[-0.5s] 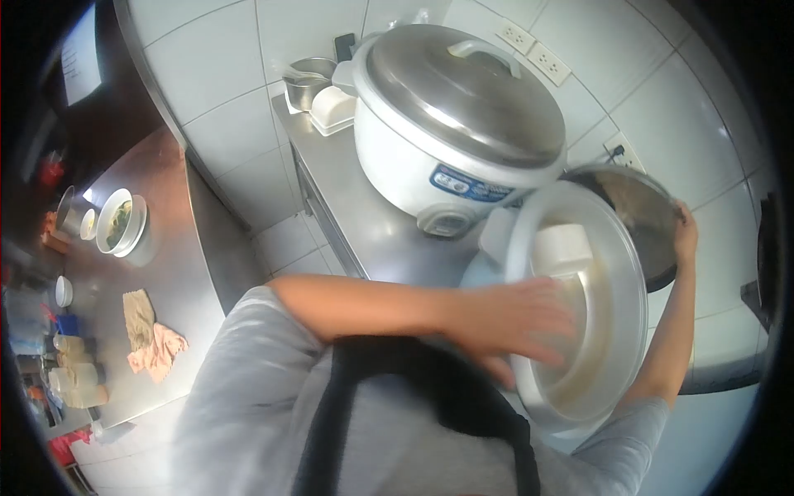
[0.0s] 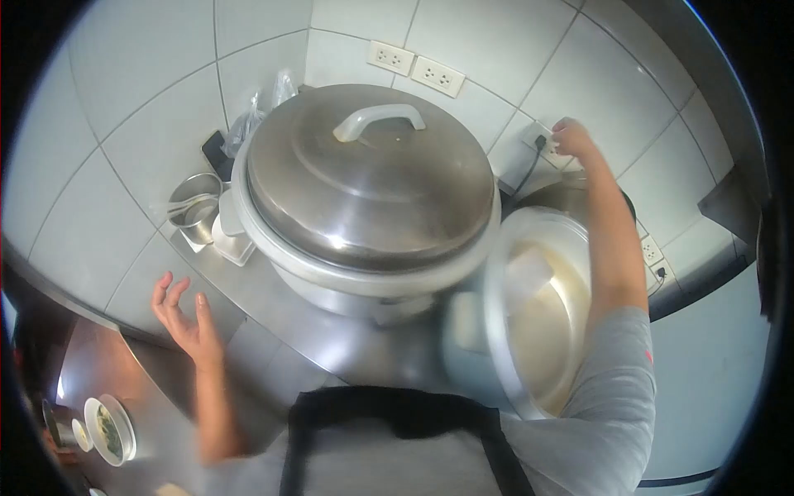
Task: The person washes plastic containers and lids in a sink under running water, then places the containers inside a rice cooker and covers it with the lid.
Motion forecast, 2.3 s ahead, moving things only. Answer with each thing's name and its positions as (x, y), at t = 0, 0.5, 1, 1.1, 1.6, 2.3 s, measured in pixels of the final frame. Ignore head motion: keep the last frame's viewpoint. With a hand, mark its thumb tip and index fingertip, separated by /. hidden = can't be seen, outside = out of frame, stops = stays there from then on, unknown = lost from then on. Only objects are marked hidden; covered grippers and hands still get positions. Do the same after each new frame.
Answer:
black power cord with plug: (531, 167) (526, 160) (697, 215) (693, 292) (677, 370) (481, 256)
left hand: (202, 293)/(189, 281) (347, 210)/(350, 156) (585, 217)/(606, 179) (595, 184)/(592, 164) (625, 202)/(610, 205) (512, 121)/(533, 100)
right hand: (558, 142)/(554, 135) (548, 79)/(558, 76) unknown

